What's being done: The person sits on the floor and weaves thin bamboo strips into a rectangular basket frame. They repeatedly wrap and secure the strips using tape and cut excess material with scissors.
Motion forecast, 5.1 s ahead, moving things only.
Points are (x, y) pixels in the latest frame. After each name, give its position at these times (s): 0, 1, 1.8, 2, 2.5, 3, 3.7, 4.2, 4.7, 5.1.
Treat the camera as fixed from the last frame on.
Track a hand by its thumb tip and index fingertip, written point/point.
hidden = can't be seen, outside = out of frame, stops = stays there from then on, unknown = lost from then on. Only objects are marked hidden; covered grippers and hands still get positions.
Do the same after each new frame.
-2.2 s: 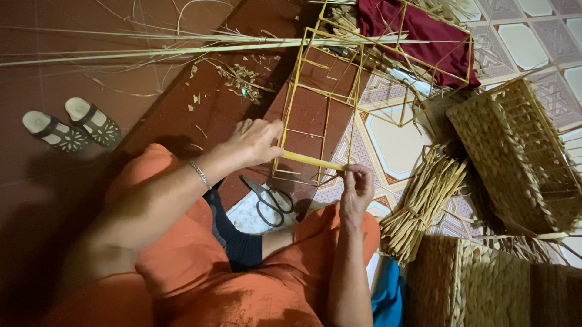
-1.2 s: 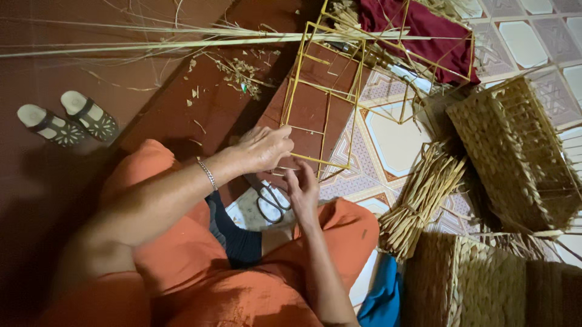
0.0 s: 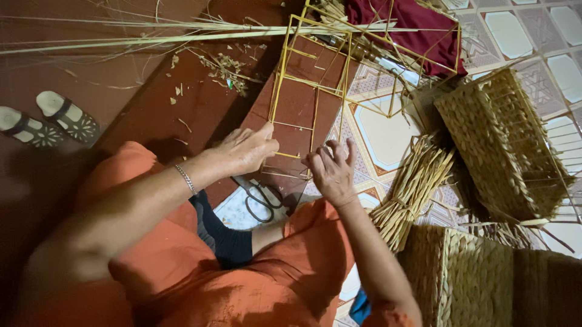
black scissors: (256, 197) (256, 197) (256, 197) (256, 197) (256, 197) (256, 197) (256, 191) (252, 188) (252, 190) (273, 194)
left hand: (268, 154)/(266, 154) (274, 156)/(269, 154) (276, 160)/(271, 159) (277, 166)/(271, 164) (275, 170)/(269, 167) (278, 161)/(270, 161) (272, 148)/(278, 127) (268, 151)/(268, 150) stops
right hand: (305, 158)/(312, 156) (283, 155)/(290, 156) (338, 125)/(343, 118) (341, 106)/(347, 110) (345, 103)/(347, 110) (343, 139)/(334, 147) (250, 200)/(254, 189) (256, 204)/(262, 194) (259, 196)/(269, 185) (277, 205)/(284, 188)

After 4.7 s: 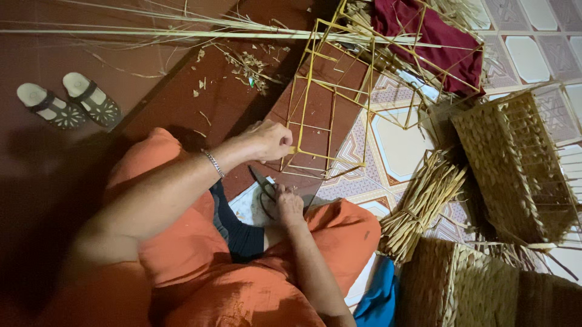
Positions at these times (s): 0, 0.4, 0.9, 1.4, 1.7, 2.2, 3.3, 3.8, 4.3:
yellow-taped wire basket frame: (329, 98) (330, 99) (326, 98) (326, 98) (328, 98) (329, 100) (310, 118) (360, 117) (357, 110)
black scissors: (267, 190) (292, 195) (298, 200) (288, 182) (284, 172) (260, 202) (266, 204) stops
roll of yellow tape: hidden hidden hidden hidden hidden hidden (292, 138) (286, 118) (296, 173)
left hand: (290, 150)/(287, 147) (287, 150)/(284, 151) (283, 145)/(282, 150) (285, 147)/(280, 149) (273, 154)/(267, 157) (287, 163)/(284, 162) (300, 115)/(298, 113) (279, 76)/(282, 75) (311, 153)/(315, 153)
right hand: (269, 196)/(280, 187) (289, 207)/(295, 191) (302, 208)/(295, 189) (294, 188)/(285, 172) (280, 190)/(281, 175) (252, 208)/(260, 199) (304, 203)/(302, 202) (383, 182)/(373, 184) (422, 160)/(407, 143)

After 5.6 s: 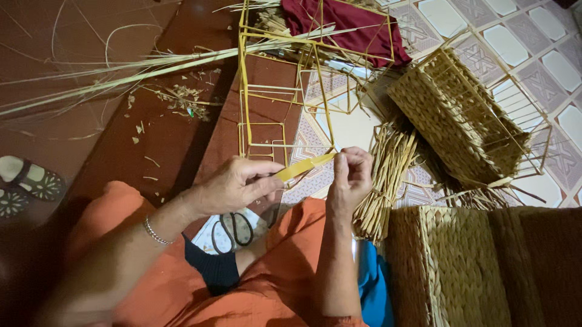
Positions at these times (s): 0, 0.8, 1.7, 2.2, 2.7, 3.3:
roll of yellow tape: (286, 174) (283, 170) (196, 129) (191, 139) (208, 135) hidden
left hand: (280, 183)/(289, 178) (283, 178)/(291, 170) (246, 136)/(230, 134) (244, 138)/(246, 137) (255, 146)/(256, 144) (270, 143)/(265, 144)
right hand: (339, 156)/(339, 160) (334, 150)/(340, 149) (332, 145)/(340, 145) (324, 147)/(318, 138) (324, 133)/(329, 130) (328, 133)/(343, 116)

